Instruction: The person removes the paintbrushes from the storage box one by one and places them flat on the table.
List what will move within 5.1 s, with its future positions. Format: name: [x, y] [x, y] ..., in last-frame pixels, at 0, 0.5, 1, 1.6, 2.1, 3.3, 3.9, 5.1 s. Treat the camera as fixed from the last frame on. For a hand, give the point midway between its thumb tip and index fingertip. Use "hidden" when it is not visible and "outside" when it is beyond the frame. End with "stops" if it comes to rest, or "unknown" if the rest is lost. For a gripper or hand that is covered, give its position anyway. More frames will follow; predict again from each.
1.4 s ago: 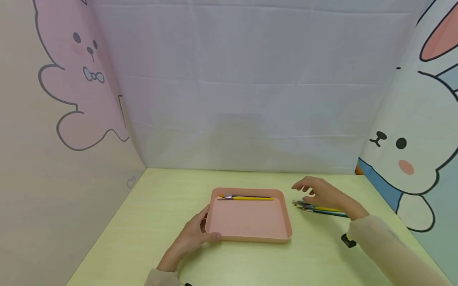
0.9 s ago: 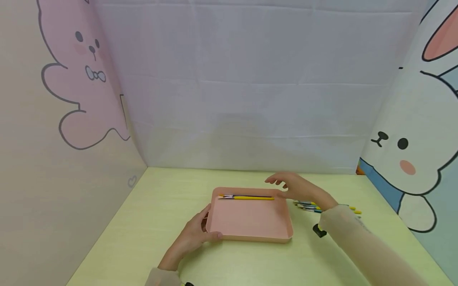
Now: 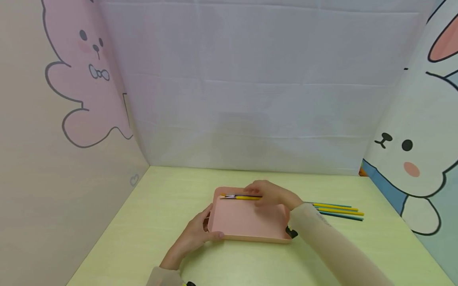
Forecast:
yellow flat paintbrush: [248, 198] [248, 198] [250, 202] [249, 206] [249, 206] [282, 199] [323, 209] [332, 217]
right hand: [249, 197] [247, 203] [246, 205] [251, 207] [252, 207] [286, 201] [321, 210] [333, 218]

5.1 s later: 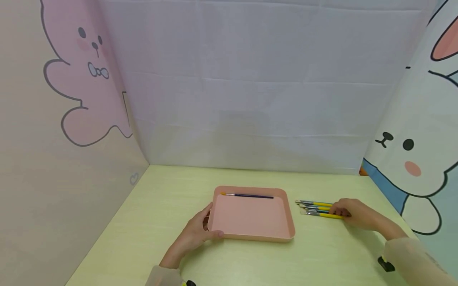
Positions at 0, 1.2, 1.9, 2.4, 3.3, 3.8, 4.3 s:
right hand: [333, 218] [303, 198] [262, 194] [250, 201] [247, 204] [250, 204] [254, 206]

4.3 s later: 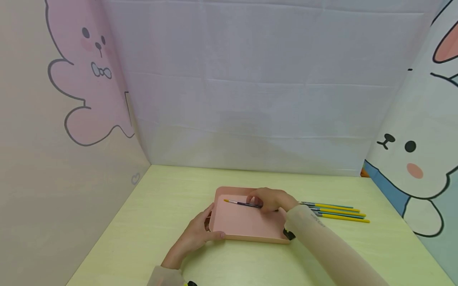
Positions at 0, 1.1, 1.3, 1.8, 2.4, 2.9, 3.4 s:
dark blue paintbrush: [250, 205] [255, 200] [261, 198] [285, 200] [312, 204] [330, 214] [332, 218]
right hand: [255, 207] [264, 200] [271, 200] [294, 202] [319, 207] [339, 218] [339, 219]

